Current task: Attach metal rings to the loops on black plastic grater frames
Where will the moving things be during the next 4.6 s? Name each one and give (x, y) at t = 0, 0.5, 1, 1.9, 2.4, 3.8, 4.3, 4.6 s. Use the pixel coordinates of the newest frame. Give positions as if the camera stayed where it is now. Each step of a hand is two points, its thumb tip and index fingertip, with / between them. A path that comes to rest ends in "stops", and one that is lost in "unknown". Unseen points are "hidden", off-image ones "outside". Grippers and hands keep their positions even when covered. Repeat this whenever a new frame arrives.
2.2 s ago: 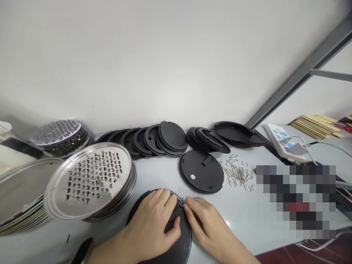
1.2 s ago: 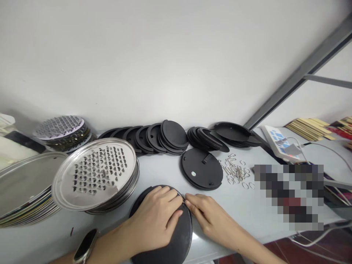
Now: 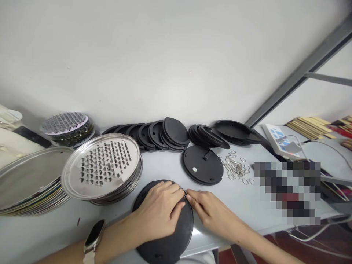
small metal ring clip: (185, 192) (185, 192) (184, 189) (184, 191) (183, 191) (185, 201) stops
left hand: (178, 203)/(180, 207) (179, 202)/(180, 207) (178, 198)/(178, 201) (177, 200)/(178, 205) (179, 189)/(183, 185) (181, 225)/(179, 181) (179, 215)/(185, 184) (184, 192)/(193, 191)
right hand: (188, 196)/(196, 210) (187, 196)/(196, 210) (186, 189)/(201, 200) (186, 191)/(197, 203) (186, 193)/(198, 204) (185, 205)/(197, 222) (188, 205)/(203, 219) (191, 208)/(206, 220)

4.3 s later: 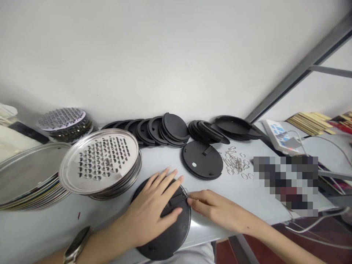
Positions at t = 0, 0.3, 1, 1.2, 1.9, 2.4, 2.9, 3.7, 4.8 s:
left hand: (179, 209)/(184, 179) (183, 187)/(192, 185) (183, 189)/(186, 195) (181, 188)/(187, 192) (170, 244)/(177, 184) (173, 246)/(176, 184) (174, 244)/(176, 183) stops
right hand: (188, 199)/(202, 213) (191, 202)/(205, 214) (191, 198)/(196, 207) (189, 199)/(195, 208) (187, 200)/(197, 212) (189, 202)/(191, 211) (197, 212)/(190, 212) (192, 206)/(188, 210) (188, 203)/(193, 215)

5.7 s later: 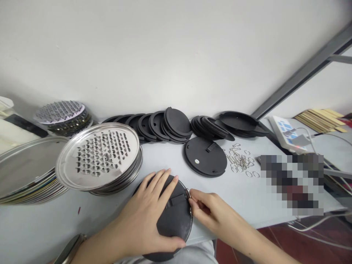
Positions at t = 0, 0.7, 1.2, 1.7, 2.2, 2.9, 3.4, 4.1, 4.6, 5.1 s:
black round plastic grater frame: (162, 217) (162, 217) (162, 217) (163, 217) (166, 214) (169, 212) stops
small metal ring clip: (189, 196) (188, 194) (187, 196) (189, 194) (200, 186) (197, 185) (189, 181) stops
left hand: (177, 240)/(179, 179) (177, 242)/(178, 179) (177, 242)/(179, 179) (178, 241)/(178, 179) (189, 231)/(179, 176) (192, 222)/(179, 174) (190, 219)/(179, 174) stops
right hand: (191, 201)/(203, 212) (190, 201)/(200, 211) (190, 202)/(201, 211) (192, 200)/(202, 210) (201, 190)/(205, 199) (202, 184)/(205, 183) (194, 181)/(199, 190) (195, 182)/(192, 184) (193, 183)/(188, 181) (194, 184)/(188, 184)

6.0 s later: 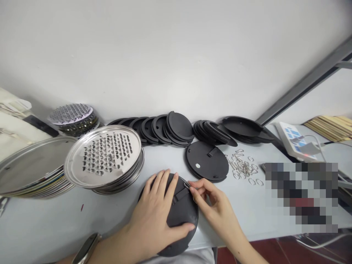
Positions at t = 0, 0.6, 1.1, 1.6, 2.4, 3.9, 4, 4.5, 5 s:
right hand: (192, 187)/(190, 188) (194, 189)/(190, 188) (194, 188)/(190, 186) (194, 189)/(190, 187) (194, 190)/(191, 193) (192, 190)/(203, 201) (192, 190)/(204, 202) (192, 190)/(198, 203) (192, 189)/(206, 200)

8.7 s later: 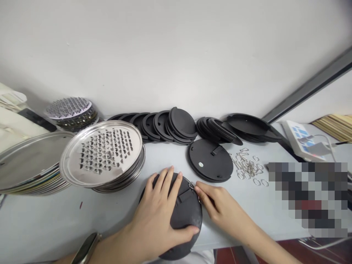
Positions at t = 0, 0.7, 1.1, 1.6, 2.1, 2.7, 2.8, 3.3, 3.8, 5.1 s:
small metal ring clip: (193, 186) (192, 186) (192, 187) (193, 188) (186, 203) (200, 182) (199, 183) (200, 205) (198, 214) hidden
left hand: (194, 228)/(183, 176) (194, 224)/(182, 176) (194, 224)/(182, 176) (196, 220)/(183, 177) (193, 216)/(183, 177) (192, 217)/(185, 176) (193, 220)/(188, 177) (181, 233)/(195, 185) (192, 210)/(205, 192) (197, 197)/(204, 201)
right hand: (196, 188)/(204, 202) (197, 189)/(203, 203) (197, 190)/(202, 204) (197, 190)/(203, 204) (199, 199)/(204, 216) (202, 185)/(212, 201) (203, 186)/(212, 202) (209, 209)/(200, 203) (206, 217)/(199, 215) (212, 201)/(206, 191)

